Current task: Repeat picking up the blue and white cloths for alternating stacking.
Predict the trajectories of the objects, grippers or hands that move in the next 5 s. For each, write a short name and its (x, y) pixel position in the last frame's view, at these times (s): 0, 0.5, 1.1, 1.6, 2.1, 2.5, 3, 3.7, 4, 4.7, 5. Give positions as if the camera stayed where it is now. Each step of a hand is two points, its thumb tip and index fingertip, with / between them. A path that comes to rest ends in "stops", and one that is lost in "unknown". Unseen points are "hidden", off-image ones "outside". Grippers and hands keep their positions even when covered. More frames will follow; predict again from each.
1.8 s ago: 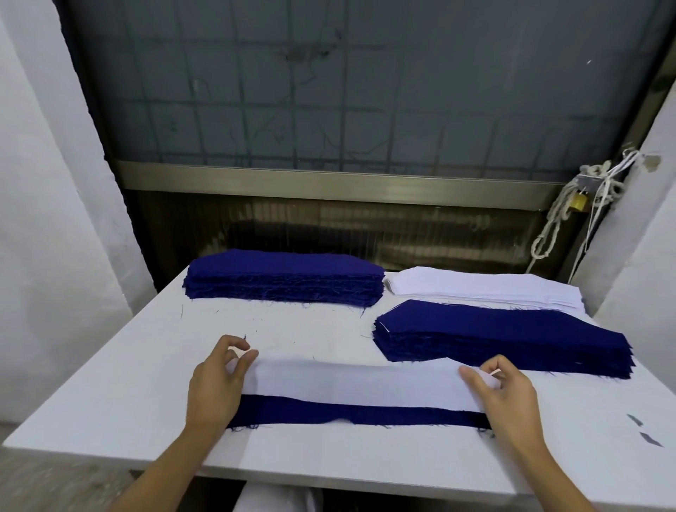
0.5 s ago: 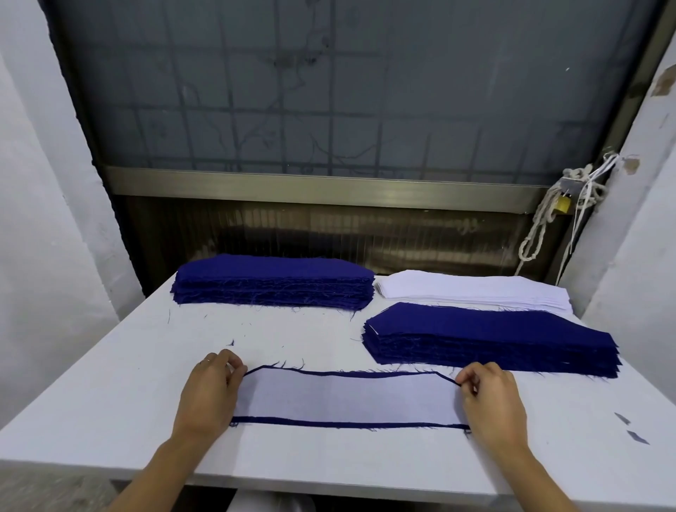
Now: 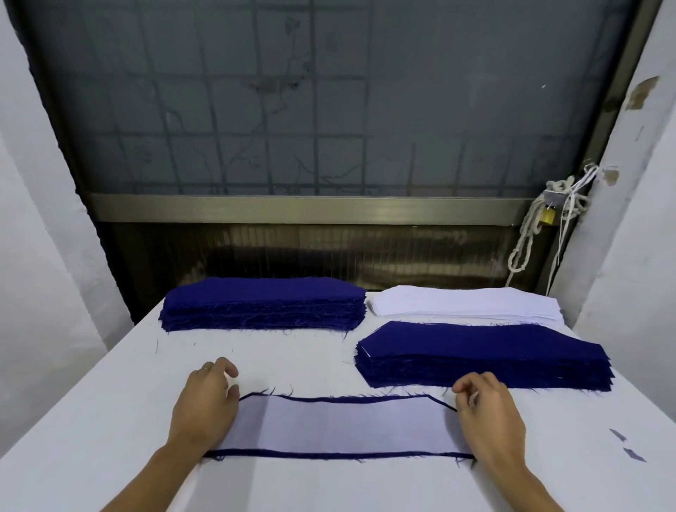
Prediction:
white cloth piece: (465, 301) (465, 301) (465, 301) (477, 298) (459, 287) (387, 267) (349, 302) (344, 397) (344, 422) stops
left hand: (232, 383)/(233, 375) (360, 294)/(359, 300) (401, 295)/(393, 292) (402, 282)/(395, 287) (390, 252)/(389, 260) (312, 239)/(316, 249) (252, 282)/(256, 287) (240, 373)/(241, 378) (229, 394)/(225, 392) (227, 406)/(230, 407) (226, 406)/(229, 407)
right hand: (465, 393)/(454, 393) (443, 303)/(441, 299) (418, 300)/(423, 296) (421, 297)/(424, 291) (422, 277)/(425, 274) (435, 275)/(438, 276) (434, 295)/(429, 300) (450, 386)/(472, 411) (448, 402)/(477, 422) (453, 405)/(462, 405) (460, 417)/(454, 411)

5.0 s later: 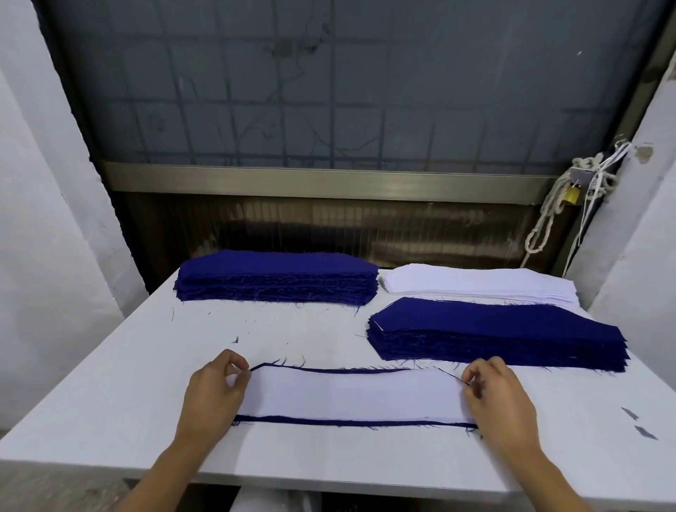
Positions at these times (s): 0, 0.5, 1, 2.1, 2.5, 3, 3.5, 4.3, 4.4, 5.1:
blue cloth piece: (278, 263) (278, 263) (278, 263) (290, 260) (299, 255) (328, 255) (352, 329) (353, 395) stops
left hand: (242, 373)/(244, 374) (245, 371)/(243, 365) (265, 264)/(265, 263) (287, 265)/(280, 260) (241, 245)/(237, 245) (229, 238)/(228, 233) (246, 308)/(247, 313) (244, 364)/(236, 382) (244, 363)/(234, 384) (240, 374)/(234, 373)
right hand: (471, 391)/(466, 385) (485, 386)/(466, 383) (416, 289)/(406, 294) (320, 257)/(318, 246) (354, 244)/(355, 243) (417, 243)/(412, 241) (454, 311)/(443, 311) (468, 376)/(461, 369) (465, 377)/(460, 370) (445, 382)/(455, 377)

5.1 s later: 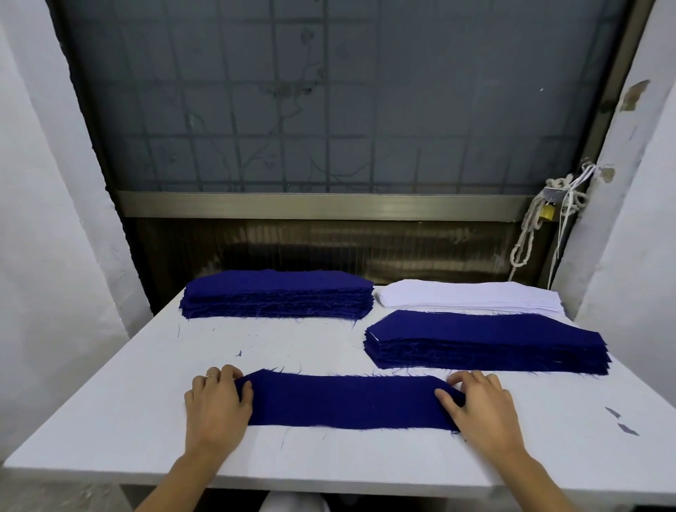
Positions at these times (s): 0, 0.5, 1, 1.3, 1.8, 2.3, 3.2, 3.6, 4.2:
blue cloth piece: (349, 401) (349, 397) (392, 335) (452, 316) (474, 333) (481, 329) stops
blue cloth piece: (278, 281) (278, 281) (278, 281) (278, 281) (278, 281) (278, 281) (278, 281) (297, 269) (304, 261)
left hand: (244, 384)/(238, 384) (241, 376)/(242, 385) (288, 311)/(302, 313) (355, 291)/(374, 294) (377, 317)/(385, 319) (360, 297)/(365, 299) (286, 277)/(282, 280) (291, 276)/(287, 275) (271, 264)/(264, 259)
right hand: (438, 388)/(448, 383) (449, 382)/(453, 382) (518, 332)/(504, 319) (571, 317)/(544, 312) (575, 330)/(568, 332) (531, 304)/(523, 301) (335, 273)/(338, 264) (316, 268)/(313, 261) (344, 254)/(344, 256)

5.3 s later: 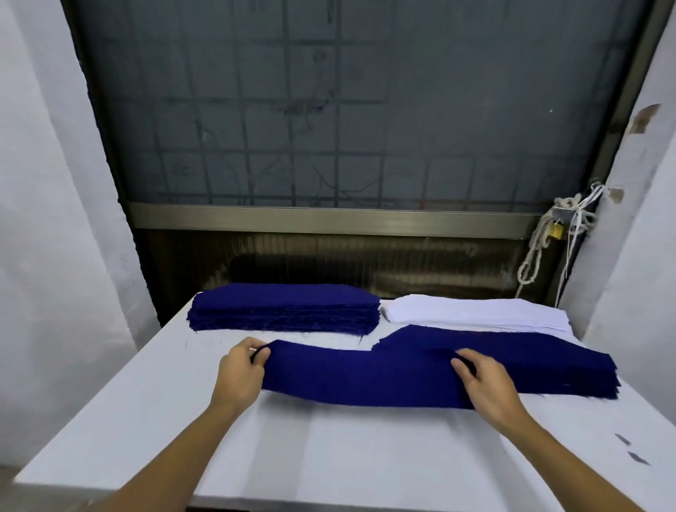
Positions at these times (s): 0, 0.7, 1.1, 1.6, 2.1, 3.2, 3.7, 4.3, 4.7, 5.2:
blue cloth piece: (361, 377) (374, 416) stops
white cloth piece: (475, 310) (475, 310) (475, 310) (475, 310) (475, 310) (484, 308) (484, 307) (482, 303) (443, 281) (395, 287)
left hand: (261, 347)/(267, 349) (269, 393)/(274, 391) (270, 398)/(276, 384) (361, 311)/(361, 304) (405, 297)/(399, 295) (423, 296)/(414, 293) (422, 290)/(418, 289) (421, 283)/(417, 286) (388, 254)/(382, 263) (327, 260)/(329, 267)
right hand: (456, 361)/(452, 354) (474, 405)/(468, 401) (484, 400)/(474, 400) (469, 324)/(461, 325) (446, 306)/(445, 305) (434, 294)/(433, 290) (431, 290)/(431, 290) (444, 296)/(442, 292) (470, 285)/(468, 283) (467, 288)/(464, 306)

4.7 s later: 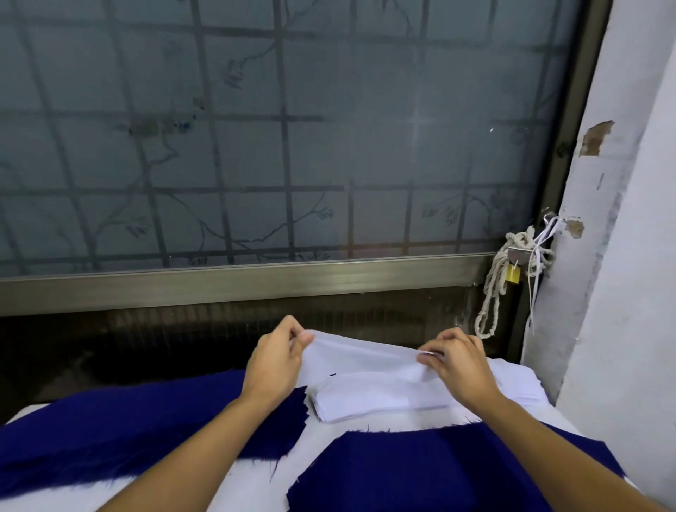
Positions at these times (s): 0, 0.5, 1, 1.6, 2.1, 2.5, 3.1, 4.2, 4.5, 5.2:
white cloth piece: (386, 358) (311, 397) outside outside outside outside outside stops
white cloth piece: (412, 391) (412, 391) (412, 391) (412, 391) (412, 391) (412, 391) (412, 391) (412, 391) (412, 391) (444, 377)
left hand: (305, 330)/(296, 345) (199, 364)/(202, 375) outside outside outside outside outside (353, 386)/(343, 383) (364, 386)/(363, 370) (351, 358)/(342, 375)
right hand: (421, 356)/(417, 353) (417, 379)/(416, 408) (412, 487)/outside outside outside outside outside (377, 390)/(386, 388) (376, 382)/(378, 348) (391, 358)/(385, 348)

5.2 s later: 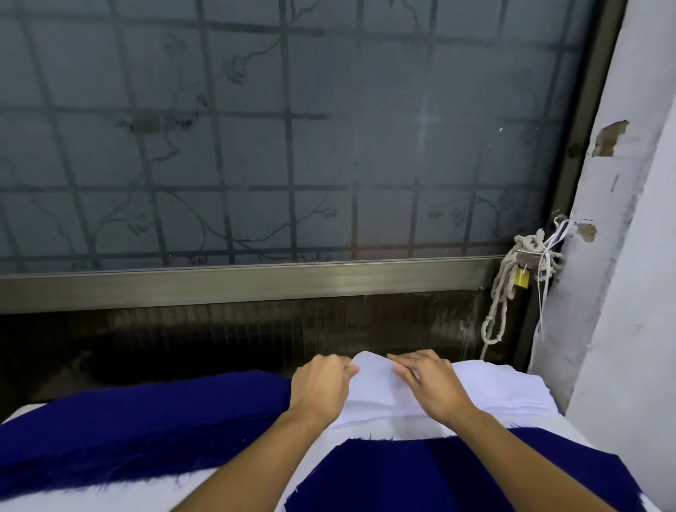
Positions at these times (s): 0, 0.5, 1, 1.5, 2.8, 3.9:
white cloth piece: (449, 383) (444, 388) (438, 384) (400, 373) outside outside
left hand: (353, 362)/(344, 380) (346, 368)/(342, 370) (358, 352)/(354, 370) (320, 334)/(316, 359) outside outside
right hand: (395, 362)/(389, 352) (378, 374)/(373, 357) (390, 369)/(389, 366) (446, 365)/(442, 370) (411, 509)/outside outside

